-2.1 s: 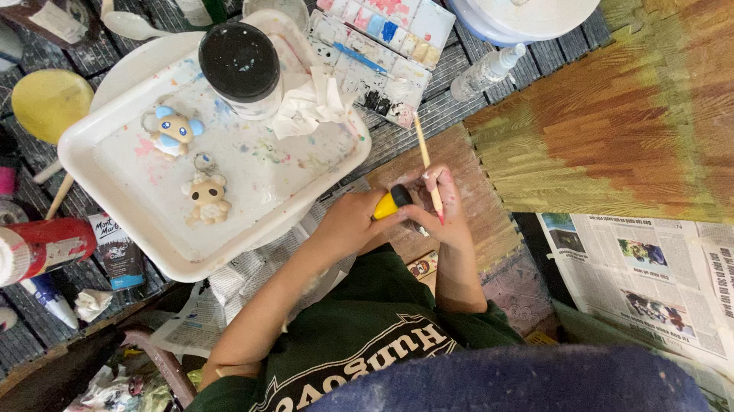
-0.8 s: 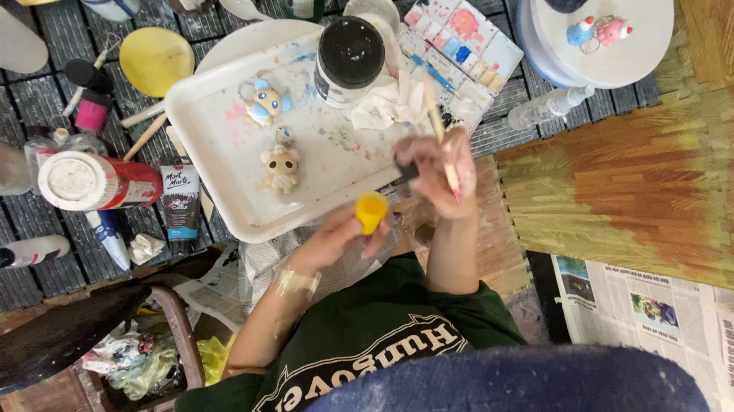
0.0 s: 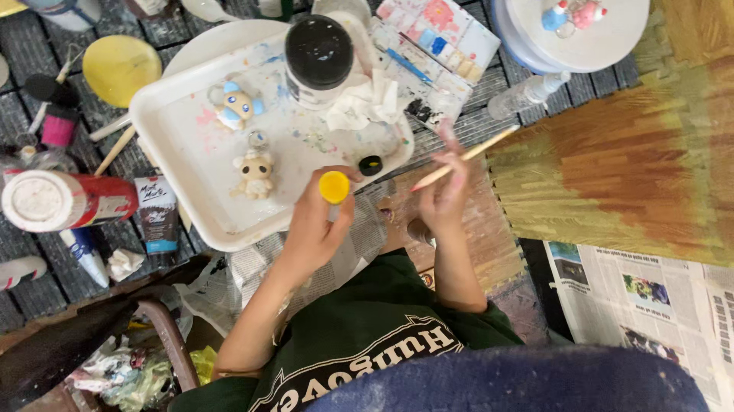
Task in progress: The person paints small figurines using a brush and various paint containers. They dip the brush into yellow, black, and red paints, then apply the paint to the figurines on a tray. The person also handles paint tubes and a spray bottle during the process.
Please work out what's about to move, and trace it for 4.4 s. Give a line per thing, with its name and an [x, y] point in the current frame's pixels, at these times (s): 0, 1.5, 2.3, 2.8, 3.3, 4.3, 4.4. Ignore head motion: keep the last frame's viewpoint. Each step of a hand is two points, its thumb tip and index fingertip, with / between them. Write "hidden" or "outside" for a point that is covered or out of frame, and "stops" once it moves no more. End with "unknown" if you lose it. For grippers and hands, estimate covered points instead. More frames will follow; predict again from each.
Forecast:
wooden paintbrush with red end: [464, 158] [392, 151] [390, 150] [388, 157] [384, 156] [431, 217] [422, 215]
small yellow paint jar: [334, 189] [371, 189] [370, 186] [344, 187] [333, 186] [357, 185] [358, 186]
clear spray bottle: [526, 95] [410, 190] [407, 186] [528, 134] [518, 107] stops
left hand: [352, 199]/[352, 173] [369, 178]/[367, 160] [363, 179]/[366, 158] [366, 178]/[358, 170] [363, 173]/[353, 178] [357, 188]/[353, 164] [358, 188]/[353, 163]
right hand: [422, 163]/[436, 156] [390, 201]/[389, 178] [392, 196]/[383, 180] [514, 130]/[576, 123] [505, 114]/[558, 126] [416, 211]/[423, 203] [407, 208]/[416, 205]

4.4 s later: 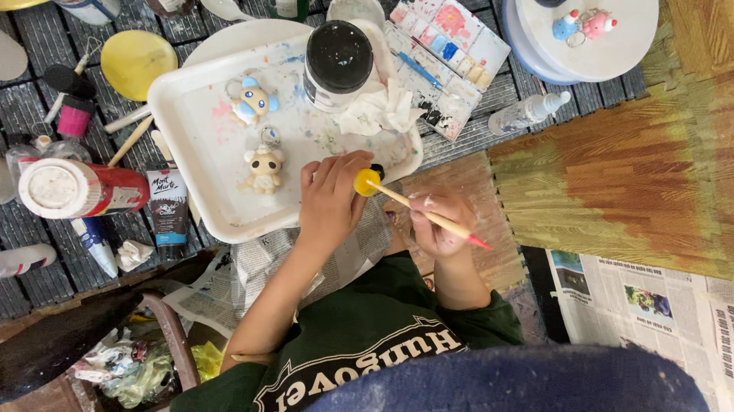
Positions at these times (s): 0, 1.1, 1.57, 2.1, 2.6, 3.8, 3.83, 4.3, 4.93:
small yellow paint jar: [367, 183] [375, 182] [377, 182] stops
right hand: [415, 207]/[424, 204] [411, 198]/[417, 196] [409, 197]/[416, 194] [409, 194]/[415, 192] [414, 191]/[418, 190] stops

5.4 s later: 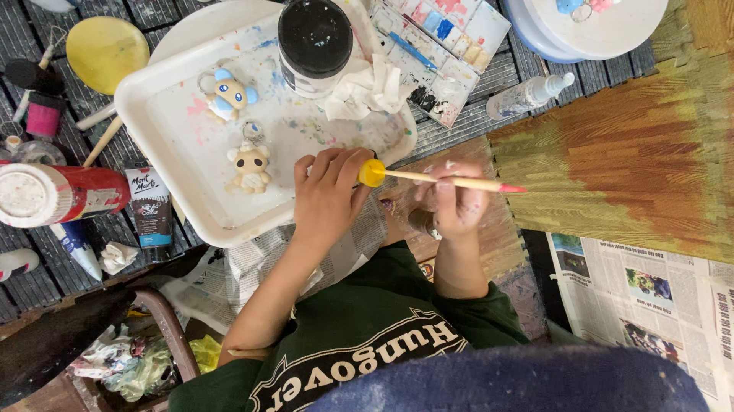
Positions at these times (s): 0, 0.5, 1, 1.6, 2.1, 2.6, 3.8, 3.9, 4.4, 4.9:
wooden paintbrush with red end: [451, 181] [493, 142] [480, 129] stops
right hand: [442, 180]/[444, 172] [496, 134]/[495, 134] [476, 128]/[481, 125] [473, 127]/[478, 123] [468, 127]/[472, 124] [468, 128]/[471, 125] [469, 126]/[470, 126] [475, 124]/[476, 122] [471, 122]/[474, 121] [467, 123]/[469, 121]

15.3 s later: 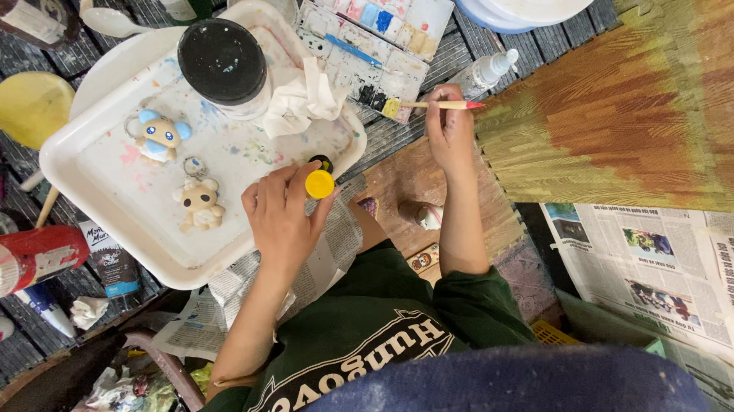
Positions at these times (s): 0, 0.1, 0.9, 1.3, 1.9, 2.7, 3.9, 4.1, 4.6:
wooden paintbrush with red end: [440, 104] [437, 108] [440, 102] [444, 106] [440, 109] [438, 103] [440, 105] [441, 109] [430, 133]
small yellow paint jar: [319, 184] [318, 183] [319, 183] [318, 184] [319, 183] [319, 183] [315, 182] [305, 185] [304, 184]
left hand: [336, 191]/[313, 166] [336, 190]/[312, 164] [335, 191]/[312, 164] [334, 190]/[312, 163] [335, 190]/[312, 165] [336, 190]/[312, 163] [330, 191]/[297, 155] [326, 193]/[280, 158] [322, 193]/[278, 158]
right hand: [433, 100]/[433, 101] [426, 107]/[427, 104] [431, 99]/[432, 96] [433, 101]/[433, 101] [430, 105]/[429, 104] [430, 101]/[430, 99] [430, 101]/[430, 101] [433, 104]/[432, 104] [427, 132]/[422, 128]

